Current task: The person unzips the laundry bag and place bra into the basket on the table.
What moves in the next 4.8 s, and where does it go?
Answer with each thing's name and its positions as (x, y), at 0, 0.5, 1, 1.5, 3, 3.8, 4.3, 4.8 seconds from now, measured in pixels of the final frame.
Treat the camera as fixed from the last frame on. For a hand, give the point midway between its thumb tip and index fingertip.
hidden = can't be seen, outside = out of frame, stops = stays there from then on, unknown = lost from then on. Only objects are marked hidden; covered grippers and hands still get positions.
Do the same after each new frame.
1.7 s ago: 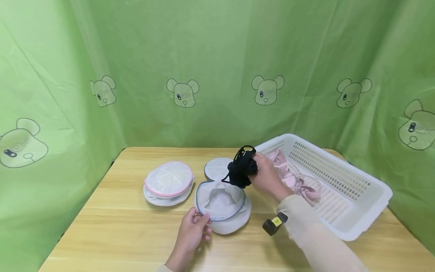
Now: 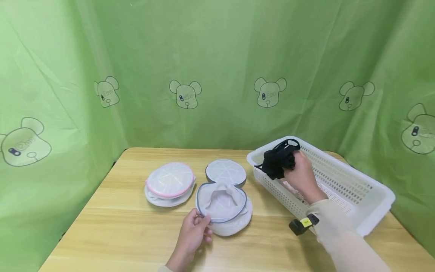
black bra: (279, 159) (294, 162) (304, 163) (306, 186) (317, 183) stops
white mesh laundry bag with blue-gray zipper: (224, 206) (223, 206) (223, 206) (223, 206) (222, 205) (222, 207) (226, 209) (227, 214)
right hand: (295, 160) (310, 162) (322, 164) (330, 162) (253, 174) (251, 188) (259, 190) (260, 192)

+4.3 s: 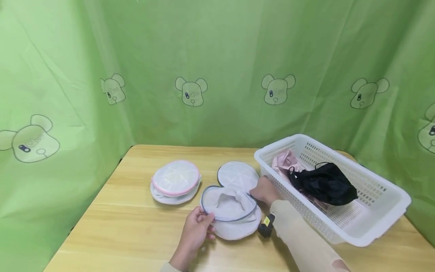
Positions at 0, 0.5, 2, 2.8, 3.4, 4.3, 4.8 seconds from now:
white mesh laundry bag with blue-gray zipper: (231, 209) (234, 214) (226, 209) (222, 177) (234, 172) stops
white mesh laundry bag with pink zipper: (175, 181) (175, 181) (175, 181) (175, 181) (175, 181) (176, 182) (185, 192)
left hand: (224, 212) (225, 213) (223, 207) (221, 207) (222, 209) (220, 208) (210, 200)
right hand: (265, 189) (266, 192) (251, 194) (239, 169) (203, 184) (203, 185) (215, 187)

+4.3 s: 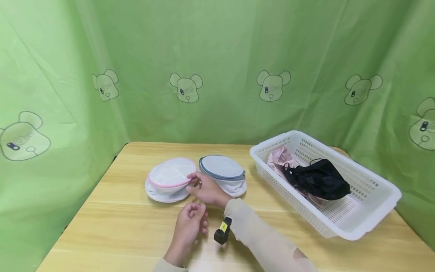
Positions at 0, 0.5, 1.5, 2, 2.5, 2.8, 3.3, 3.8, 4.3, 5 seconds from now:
white mesh laundry bag with pink zipper: (171, 179) (180, 189) (196, 194) (200, 189) (215, 205) (210, 200) (198, 197) (189, 197) stops
left hand: (215, 205) (205, 197) (204, 204) (205, 200) (213, 199) (209, 200) (204, 195) (208, 198) stops
right hand: (198, 182) (210, 184) (232, 177) (235, 175) (231, 176) (228, 175) (220, 202) (217, 201) (220, 205) (224, 203)

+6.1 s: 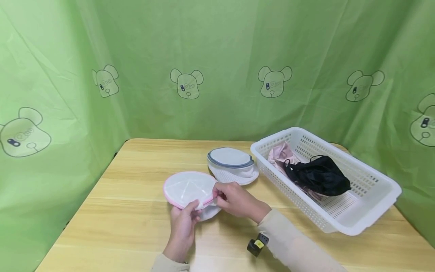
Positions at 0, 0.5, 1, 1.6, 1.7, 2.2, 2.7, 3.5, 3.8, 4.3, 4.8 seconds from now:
left hand: (205, 196) (203, 195) (202, 196) (200, 197) (199, 197) (197, 197) (196, 198) (198, 193) (201, 194) (214, 200) (217, 201)
right hand: (228, 197) (231, 196) (233, 196) (235, 195) (235, 195) (236, 195) (238, 194) (237, 193) (235, 194) (229, 199) (225, 205)

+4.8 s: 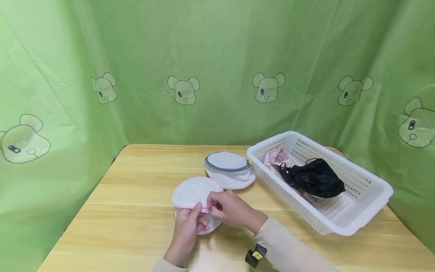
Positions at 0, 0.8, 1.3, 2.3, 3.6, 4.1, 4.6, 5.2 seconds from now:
left hand: (215, 203) (212, 203) (210, 202) (209, 201) (207, 202) (207, 203) (204, 204) (201, 205)
right hand: (222, 207) (226, 205) (227, 204) (233, 201) (236, 199) (237, 198) stops

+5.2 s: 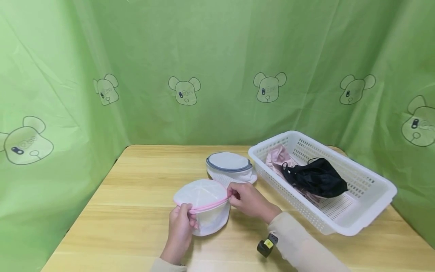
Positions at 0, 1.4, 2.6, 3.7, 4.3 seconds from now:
left hand: (203, 206) (219, 206) (210, 206) (227, 209) (210, 202)
right hand: (241, 196) (227, 204) (237, 200) (237, 189) (246, 185)

